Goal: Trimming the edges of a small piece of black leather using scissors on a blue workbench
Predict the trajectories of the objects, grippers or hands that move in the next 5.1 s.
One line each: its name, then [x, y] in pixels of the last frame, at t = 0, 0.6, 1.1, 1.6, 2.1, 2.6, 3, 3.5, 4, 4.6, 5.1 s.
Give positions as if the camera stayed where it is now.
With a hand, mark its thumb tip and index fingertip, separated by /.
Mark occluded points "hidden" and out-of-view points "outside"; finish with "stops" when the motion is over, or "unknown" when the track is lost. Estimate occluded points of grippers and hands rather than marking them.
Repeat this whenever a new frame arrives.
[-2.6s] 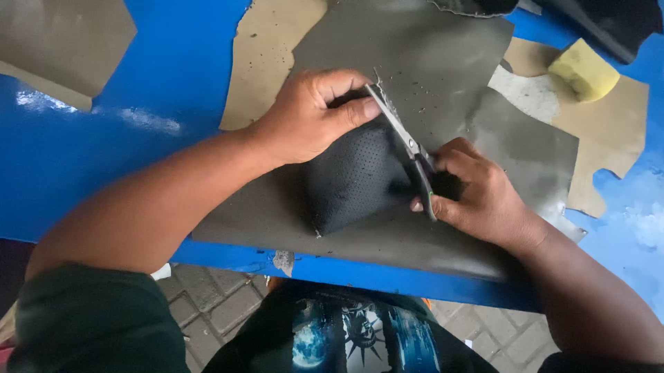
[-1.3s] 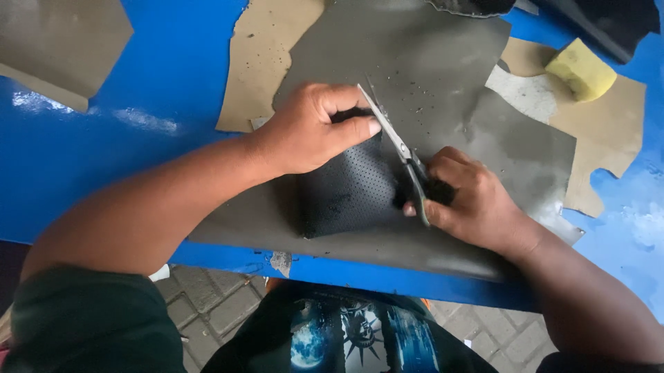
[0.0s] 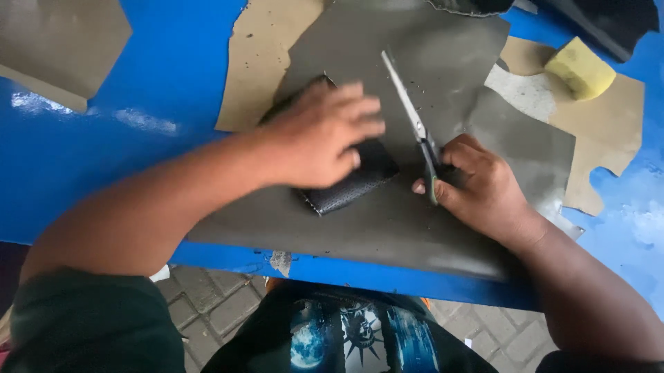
small black perforated leather piece: [348, 166] [345, 141] [350, 155] [350, 158] [348, 154] [351, 152] [350, 152] [310, 157] [338, 151] [347, 156] [349, 158]
scissors with dark handles: [421, 135] [427, 129] [427, 135] [428, 138] [411, 152] [413, 147] [414, 146] [439, 118] [409, 137] [418, 120] [412, 116]
left hand: [357, 157]/[384, 125] [360, 103]/[371, 85] [374, 119]/[381, 102] [375, 123]/[384, 103] [380, 109]/[375, 100] [375, 110]/[369, 107] [369, 104]/[365, 97] [336, 102]/[331, 91] [357, 93]/[353, 86] [388, 101]/[395, 85] [383, 101]/[386, 101]
right hand: [417, 187]/[439, 175] [422, 188]/[440, 165] [421, 193]/[432, 184] [417, 197]/[431, 184] [410, 208]/[426, 180] [412, 192]/[429, 182] [411, 195]/[430, 188] [428, 177]/[445, 179] [416, 191]/[444, 170] [420, 176]/[449, 159] [415, 170]/[440, 162]

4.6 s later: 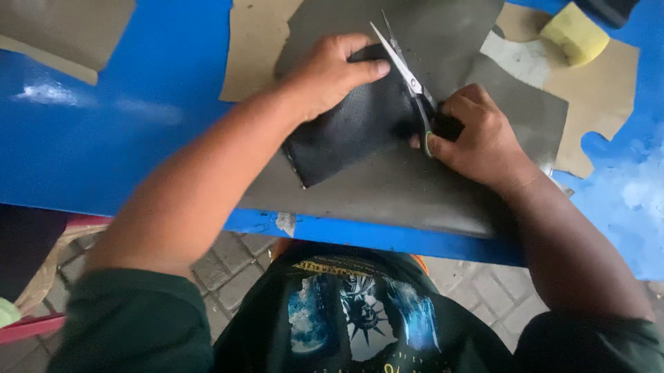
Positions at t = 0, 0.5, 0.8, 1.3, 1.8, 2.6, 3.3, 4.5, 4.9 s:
small black perforated leather piece: [348, 124] [350, 127] [348, 130] [350, 130] [349, 131] [350, 125] [354, 115] [352, 109] [348, 107]
scissors with dark handles: [415, 88] [409, 84] [403, 83] [407, 88] [406, 89] [406, 95] [413, 92] [415, 102] [411, 101]
left hand: [385, 68]/[393, 53] [380, 68]/[384, 69] [379, 72]/[380, 74] [377, 74]/[387, 65] [381, 78]/[388, 72] [379, 76]/[383, 59] [381, 76]/[375, 50] [371, 76]/outside [365, 72]/outside
right hand: [418, 143]/[445, 126] [412, 138]/[437, 129] [410, 133]/[440, 135] [412, 145]/[439, 127] [412, 140]/[438, 132] [410, 147]/[439, 139] [417, 147]/[443, 139] [420, 159]/[446, 150] [420, 153]/[452, 153]

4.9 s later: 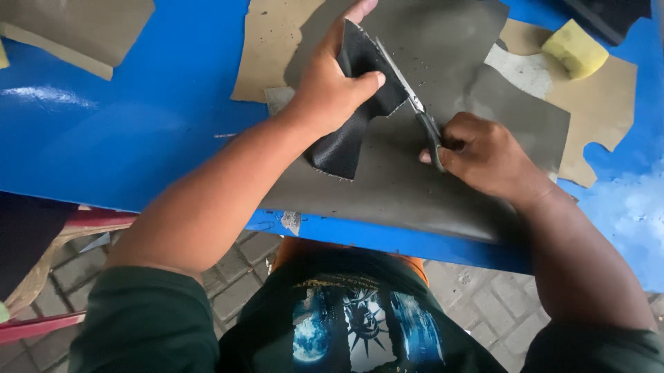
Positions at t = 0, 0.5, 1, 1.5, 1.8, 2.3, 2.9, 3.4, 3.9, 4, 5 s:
small black perforated leather piece: [356, 108] [356, 104] [358, 84] [341, 123] [348, 133] [372, 118] [374, 125] [373, 128] [372, 134] [371, 143] [372, 152]
scissors with dark handles: [417, 106] [424, 104] [433, 93] [419, 100] [426, 94] [421, 103] [419, 107] [423, 106] [421, 108] [417, 110] [413, 111]
left hand: [374, 74]/[372, 3] [372, 69]/outside [311, 7]/[332, 13] [311, 88]/[329, 69] [363, 90]/[353, 75] [367, 78]/[370, 68] [382, 76]/[379, 76] [382, 75]/[387, 64] [380, 72]/[374, 86] [382, 80]/[389, 87] [388, 102]/[390, 102]
right hand: [425, 156]/[457, 157] [429, 154]/[460, 155] [436, 147]/[461, 148] [427, 150]/[466, 152] [428, 145]/[456, 148] [426, 154]/[462, 153] [446, 156]/[455, 159] [430, 157]/[453, 156] [427, 161]/[447, 155] [423, 163]/[447, 157] [419, 162]/[441, 158]

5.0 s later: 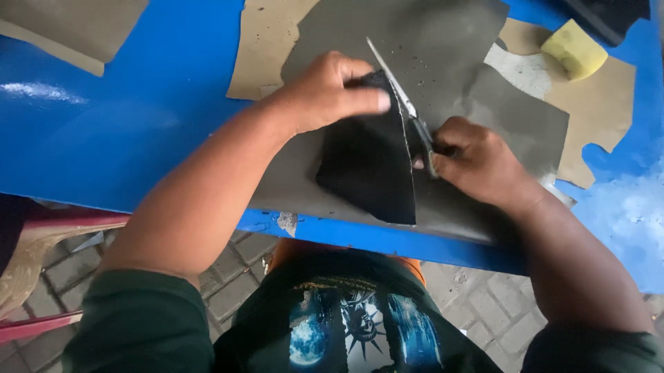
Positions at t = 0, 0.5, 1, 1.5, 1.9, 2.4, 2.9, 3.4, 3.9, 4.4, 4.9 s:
small black perforated leather piece: [370, 153] [370, 138] [371, 125] [365, 109] [339, 123] [339, 117] [351, 123] [346, 132] [358, 114] stops
scissors with dark handles: [412, 112] [416, 116] [419, 112] [424, 110] [424, 102] [425, 102] [415, 107] [419, 107] [419, 112] stops
left hand: [386, 104]/[389, 103] [385, 94]/[382, 89] [380, 81]/[374, 76] [362, 56]/[367, 45] [329, 68]/[332, 15] [363, 82]/[345, 77] [384, 66]/[382, 77] [395, 104]/[392, 91] [371, 91]/[372, 82] [372, 94]/[377, 94] [385, 72]/[376, 89]
right hand: [417, 163]/[440, 159] [422, 169]/[454, 166] [424, 162]/[457, 162] [431, 166]/[453, 155] [430, 158]/[461, 154] [426, 157]/[447, 152] [415, 163]/[434, 162] [416, 161]/[441, 163] [420, 173]/[441, 153] [419, 173]/[437, 160] [419, 169]/[434, 168]

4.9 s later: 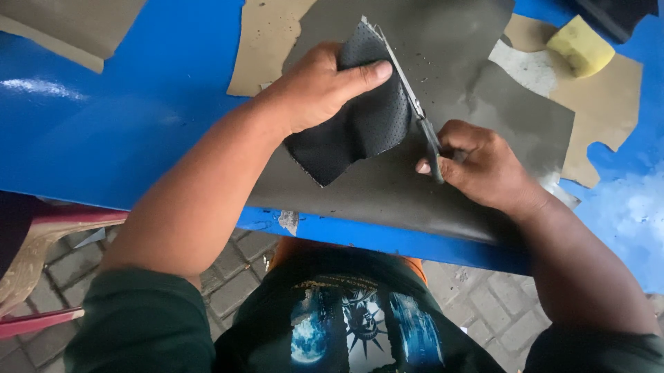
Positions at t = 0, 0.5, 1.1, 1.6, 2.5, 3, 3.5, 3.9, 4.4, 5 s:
small black perforated leather piece: [359, 114] [358, 122] [360, 133] [361, 114] [350, 46] [347, 47] [347, 77] [351, 82] [350, 87] [360, 86]
scissors with dark handles: [418, 111] [416, 118] [415, 115] [428, 110] [421, 120] [418, 120] [417, 124] [415, 126] [413, 129] [445, 112]
left hand: [386, 69]/[377, 86] [393, 88]/[381, 107] [394, 108]/[391, 119] [382, 97]/[384, 89] [380, 53]/[370, 51] [378, 43]/[369, 42] [376, 50]/[366, 40] [374, 57]/[362, 52] [376, 59]/[367, 53] [379, 56]/[377, 50]
right hand: [420, 167]/[435, 166] [420, 174]/[435, 165] [419, 169]/[440, 168] [428, 169]/[434, 164] [423, 180]/[428, 174] [421, 179]/[428, 174] [424, 187]/[427, 179] [421, 187]/[426, 182] [420, 189]/[425, 184] [435, 163]/[441, 160]

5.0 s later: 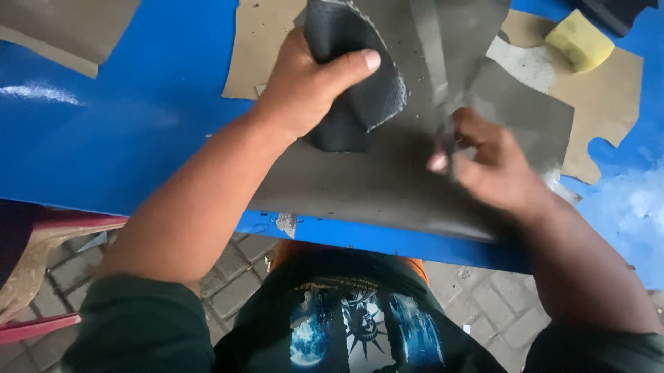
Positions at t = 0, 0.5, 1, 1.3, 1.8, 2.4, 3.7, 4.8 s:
small black perforated leather piece: [355, 87] [359, 93] [367, 88] [369, 93] [367, 108] [367, 124] [352, 107] [361, 126]
scissors with dark handles: [442, 112] [416, 117] [421, 114] [423, 112] [422, 115] [416, 127] [427, 95] [413, 109]
left hand: [373, 57]/[372, 51] [378, 66]/[376, 70] [371, 49]/[377, 47] [377, 60]/[376, 70] [384, 78]/[387, 81] [389, 95]/[383, 111] [348, 62]/[344, 8] [380, 71]/[371, 81]
right hand: [433, 164]/[439, 160] [415, 174]/[431, 164] [418, 172]/[436, 162] [420, 172]/[434, 169] [421, 177]/[433, 166] [417, 189]/[428, 171] [422, 152]/[441, 146] [417, 165]/[446, 160]

